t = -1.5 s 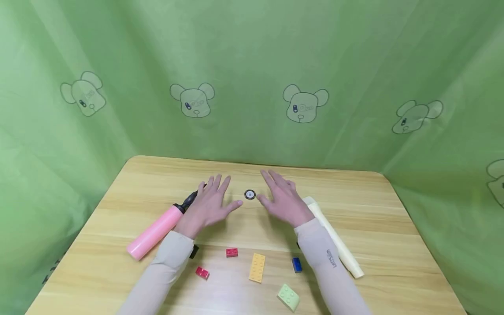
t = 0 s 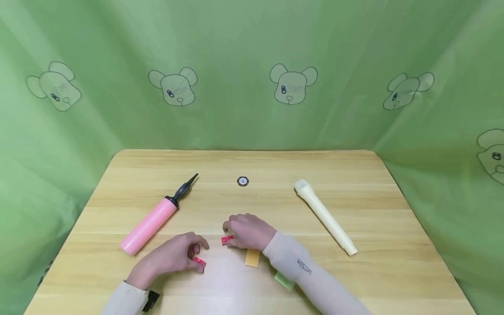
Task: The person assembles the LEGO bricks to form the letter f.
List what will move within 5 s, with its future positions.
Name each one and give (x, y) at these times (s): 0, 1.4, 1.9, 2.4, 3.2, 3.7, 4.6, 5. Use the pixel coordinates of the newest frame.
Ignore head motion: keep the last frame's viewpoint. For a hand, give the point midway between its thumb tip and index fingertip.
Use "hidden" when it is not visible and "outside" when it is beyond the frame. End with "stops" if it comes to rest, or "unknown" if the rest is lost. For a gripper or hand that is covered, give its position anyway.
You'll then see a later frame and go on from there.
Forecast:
red LEGO brick: (199, 262) (229, 217) (239, 209) (244, 208) stops
red LEGO brick: (227, 240) (244, 209) (252, 199) (246, 200) stops
left hand: (220, 258) (246, 220) (256, 211) (260, 209) (260, 205) (261, 205) (261, 201) (260, 200)
right hand: (240, 238) (257, 212) (262, 201) (258, 201) (259, 200) (259, 200) (260, 199) (261, 194)

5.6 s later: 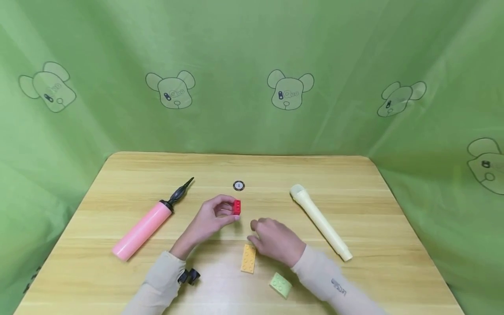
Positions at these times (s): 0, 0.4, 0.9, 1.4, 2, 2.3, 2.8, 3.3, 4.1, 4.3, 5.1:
red LEGO brick: (237, 207) (235, 209) (235, 209) (236, 209) (238, 208) (243, 212) (244, 217) stops
yellow LEGO plate: (249, 258) (249, 258) hidden hidden (250, 229) (258, 217) (252, 211) (251, 210) stops
left hand: (250, 209) (250, 211) (249, 211) (250, 212) (252, 211) (256, 214) (260, 214) stops
right hand: (263, 233) (257, 242) (252, 250) (256, 248) (260, 228) (265, 214) (259, 208) (257, 208) (257, 209) (258, 207) (259, 204)

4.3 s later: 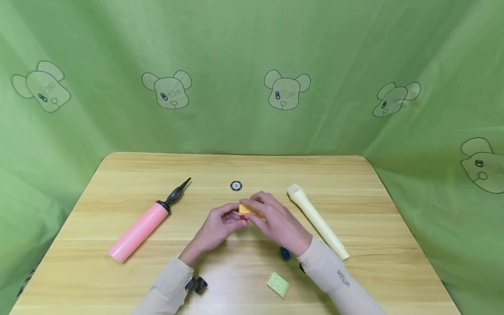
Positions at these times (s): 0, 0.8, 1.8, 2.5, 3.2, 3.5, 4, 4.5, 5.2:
blue LEGO brick: (285, 253) (285, 253) (285, 253) (285, 253) (285, 253) (285, 253) (285, 252) (284, 244) (267, 208)
right hand: (256, 207) (257, 204) (255, 203) (267, 205) (287, 243) (289, 249) (292, 251) (292, 242) (274, 208)

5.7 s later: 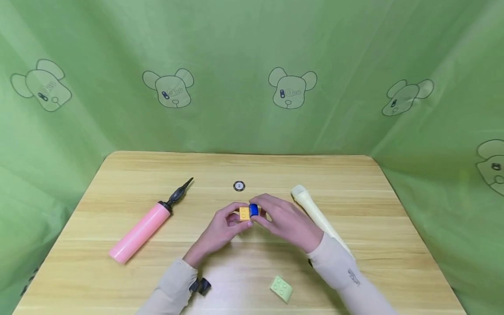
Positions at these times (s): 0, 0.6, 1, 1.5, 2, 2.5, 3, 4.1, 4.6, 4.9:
light green LEGO plate: (281, 289) (281, 289) (281, 289) (281, 289) (281, 289) (281, 289) (281, 289) (280, 263) (268, 210) (256, 205)
right hand: (264, 211) (264, 210) (264, 209) (264, 212) (263, 208) (267, 210) (279, 265) (290, 261) (278, 210) (267, 204)

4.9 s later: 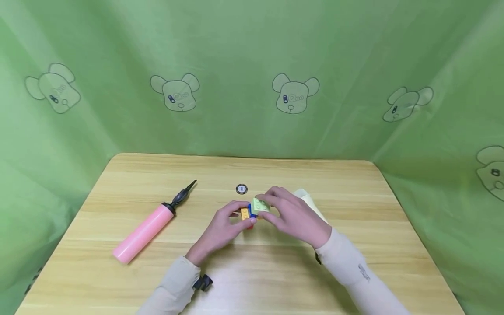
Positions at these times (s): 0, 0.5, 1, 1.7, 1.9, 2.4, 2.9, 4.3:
red LEGO brick: (250, 229) (250, 230) (249, 233) (250, 236) (246, 236) (251, 234) (247, 231) (252, 243)
yellow LEGO plate: (247, 214) (247, 216) (246, 218) (250, 221) (248, 221) (253, 218) (257, 218) (255, 228)
light green LEGO plate: (260, 207) (258, 207) (256, 210) (257, 209) (256, 209) (255, 204) (256, 204) (252, 217)

